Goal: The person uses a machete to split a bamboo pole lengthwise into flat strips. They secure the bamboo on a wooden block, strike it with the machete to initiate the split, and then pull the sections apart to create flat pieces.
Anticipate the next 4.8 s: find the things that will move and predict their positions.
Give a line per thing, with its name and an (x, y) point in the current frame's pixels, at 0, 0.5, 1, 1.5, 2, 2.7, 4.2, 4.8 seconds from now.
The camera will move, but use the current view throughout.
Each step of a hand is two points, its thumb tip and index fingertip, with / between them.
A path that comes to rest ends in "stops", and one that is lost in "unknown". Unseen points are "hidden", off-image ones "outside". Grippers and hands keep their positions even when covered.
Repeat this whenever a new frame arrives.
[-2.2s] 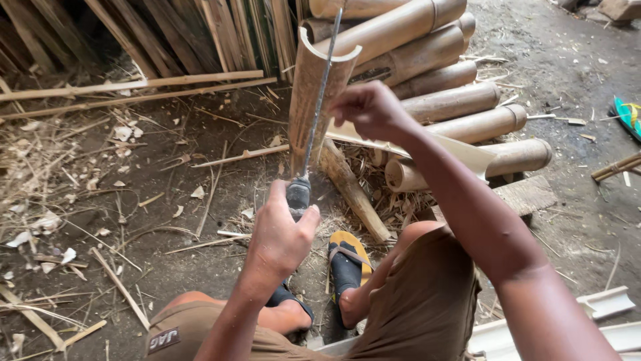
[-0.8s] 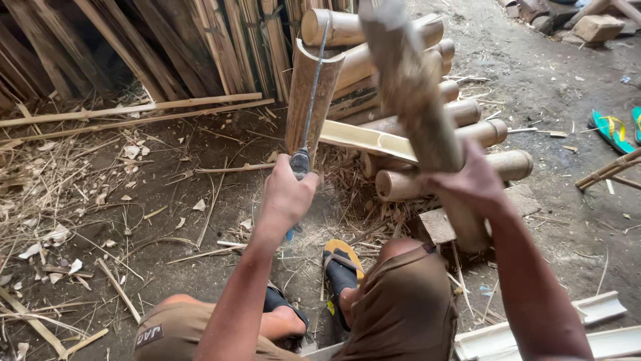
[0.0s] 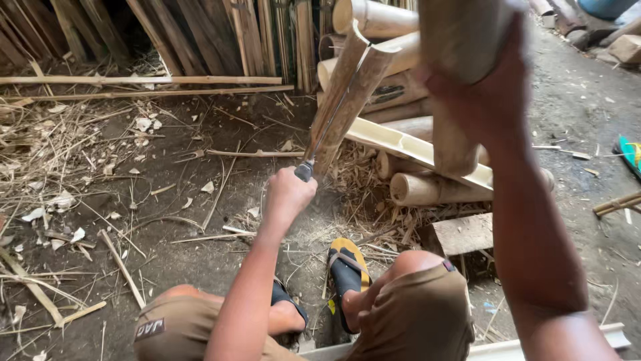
machete with blue-tipped handle: (317, 146) (300, 175) (297, 188) (294, 212) (281, 223) (233, 239) (223, 272) (223, 272)
frayed wooden club: (461, 50) (345, 112) (322, 141) (313, 173) (300, 200) (271, 219) (254, 248) (254, 248)
halved bamboo section: (346, 95) (348, 91) (346, 91) (348, 97) (334, 113) (341, 148) (371, 164) (508, 258)
left hand: (309, 180)/(305, 184) (290, 197)/(286, 200) (297, 197)/(290, 202) (292, 218)/(288, 219) (275, 240)/(271, 245) (266, 245)/(250, 258) (364, 202)/(339, 192) (457, 294)/(465, 278)
right hand: (423, 91)/(480, 25) (357, 168)/(373, 117) (333, 183)/(345, 142) (332, 207)/(338, 172) (319, 230)/(321, 194) (282, 244)/(286, 208) (372, 203)/(361, 204) (465, 290)/(483, 286)

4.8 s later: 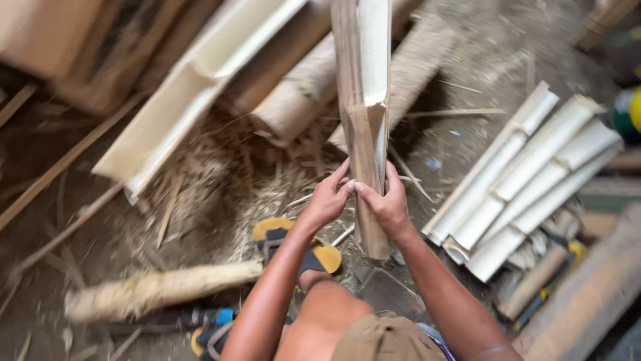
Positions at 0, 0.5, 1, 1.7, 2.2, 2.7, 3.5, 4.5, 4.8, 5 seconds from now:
machete with blue-tipped handle: (165, 323) (165, 323) (165, 323) (165, 323) (165, 323) (165, 323) (168, 323) outside (26, 299) (87, 271)
halved bamboo section: (366, 115) (480, 151) (450, 125) stops
halved bamboo section: (200, 85) (200, 85) (200, 85) (177, 139) (67, 189) (113, 145) (60, 288) outside (5, 242) (33, 235)
left hand: (354, 182)/(350, 156) (410, 206)/(408, 182) (354, 162)/(356, 158) (146, 206)/(151, 207) (111, 268)/(124, 266) (117, 296)/(108, 276) (172, 345)/(190, 345) outside outside outside
right hand: (354, 187)/(366, 162) (434, 188)/(457, 184) (360, 171)/(358, 154) (195, 206)/(191, 201) outside outside outside outside outside outside

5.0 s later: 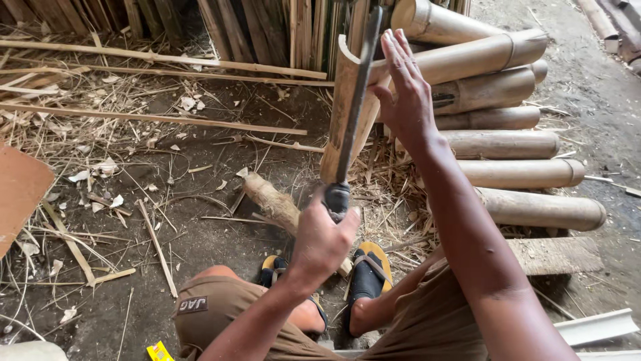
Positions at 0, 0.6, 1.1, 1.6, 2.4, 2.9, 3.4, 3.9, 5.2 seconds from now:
machete with blue-tipped handle: (349, 145) (354, 143) (349, 144) (362, 140) (346, 144) (337, 140) (341, 132) (320, 110) (331, 171)
frayed wooden club: (290, 219) (290, 219) (290, 219) (290, 219) (290, 219) (283, 207) (307, 200) (443, 169) (353, 122)
halved bamboo section: (351, 118) (356, 112) (354, 112) (352, 115) (349, 114) (348, 95) (352, 91) (339, 90) (354, 87)
left hand: (355, 208)/(345, 205) (356, 210)/(344, 203) (351, 205)/(340, 202) (353, 212)/(333, 196) (347, 209)/(336, 204) (345, 197)/(338, 193) (347, 192)/(340, 190) (331, 164)/(323, 162) (335, 199)/(331, 206)
right hand: (375, 91)/(387, 34) (375, 85)/(407, 25) (369, 87)/(378, 37) (374, 75)/(376, 50) (391, 87)/(419, 59) (322, 184)/(325, 191) (344, 223)/(346, 207) (496, 243)/(490, 188) (383, 172)/(391, 135)

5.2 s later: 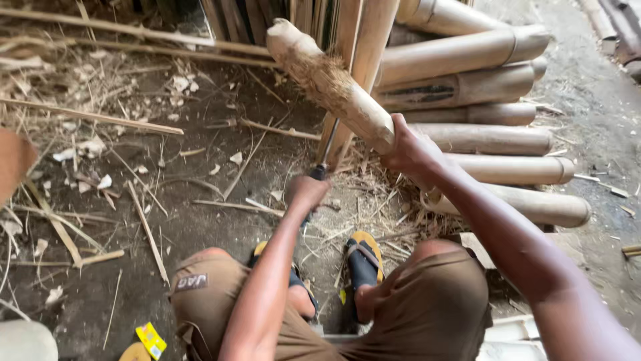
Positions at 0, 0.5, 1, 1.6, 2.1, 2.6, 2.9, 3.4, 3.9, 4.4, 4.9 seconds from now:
machete with blue-tipped handle: (325, 155) (345, 159) (332, 185) (335, 174) (311, 225) (321, 212) stops
frayed wooden club: (351, 105) (478, 66) (358, 141) (362, 132) (333, 190) (324, 178) (323, 188) stops
halved bamboo section: (353, 70) (382, 88) (377, 93) (383, 92) (395, 110) (405, 123) (405, 123) (420, 128) (419, 138) (453, 159) (572, 338)
left hand: (329, 184)/(324, 191) (340, 189)/(332, 195) (327, 196)/(319, 198) (332, 194)/(328, 199) (312, 217)/(308, 222) (316, 216)/(305, 210) (320, 145)/(319, 132) (339, 125)/(333, 123) (350, 171)/(350, 170) (436, 205)/(417, 202) (499, 346)/(486, 332)
right hand: (378, 158)/(388, 121) (430, 150)/(449, 98) (389, 198)/(396, 159) (385, 191)/(400, 155) (356, 224)/(361, 197) (354, 216)/(361, 185) (356, 153)/(362, 161) (379, 146)/(376, 149) (394, 165)/(398, 166) (435, 208)/(425, 201) (514, 357)/(491, 346)

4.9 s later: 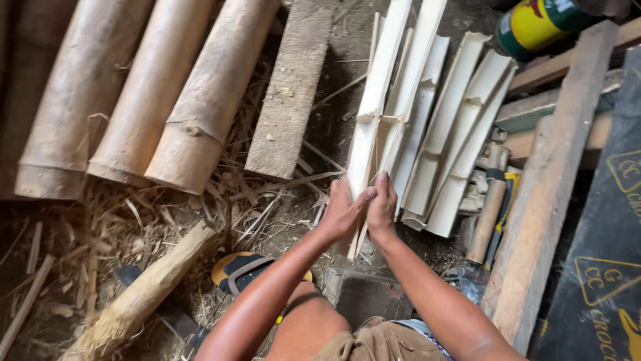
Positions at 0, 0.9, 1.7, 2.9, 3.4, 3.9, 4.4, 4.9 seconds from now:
frayed wooden club: (145, 293) (145, 293) (145, 293) (145, 293) (145, 293) (145, 293) (143, 289) (128, 302)
halved bamboo section: (386, 120) (335, 148) stops
left hand: (372, 191)/(356, 178) (233, 209)/(240, 202) outside outside outside outside outside outside
right hand: (384, 172)/(369, 180) (263, 209)/(260, 202) (144, 255)/(147, 258) outside outside (160, 341)/(172, 323) (185, 275)/(143, 257) (196, 314)/(172, 298)

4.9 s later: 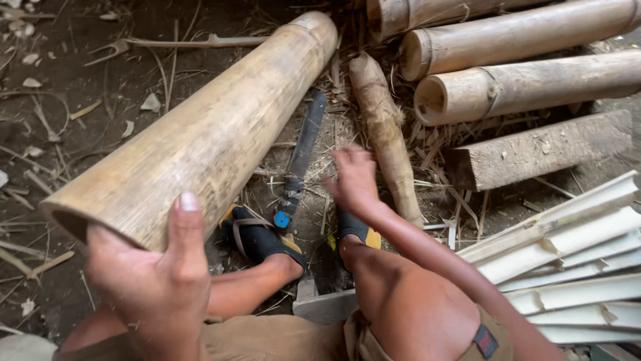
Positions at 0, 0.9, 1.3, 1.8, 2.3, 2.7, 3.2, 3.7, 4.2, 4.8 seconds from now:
machete with blue-tipped handle: (301, 158) (292, 117) (279, 111) (304, 100) (306, 106) (296, 108) (328, 108) (306, 106) (287, 115) (320, 122)
whole bamboo tube: (205, 135) (78, 214) (122, 166) (117, 154) (104, 162) (102, 160) (102, 158) (114, 173) (116, 170) (131, 178)
left hand: (185, 200)/(146, 183) (46, 244)/(24, 228) (55, 139)/(46, 180) (6, 144)/(28, 169) outside outside outside (3, 143)/(5, 180) outside outside
right hand: (328, 180)/(338, 156) (318, 160)/(321, 134) (318, 159)/(324, 149) (323, 138)/(322, 128) (332, 143)/(333, 138) (325, 150)/(325, 145) (344, 144)/(347, 139) (318, 147)/(324, 142) (317, 162)/(317, 149) (335, 156)/(333, 145)

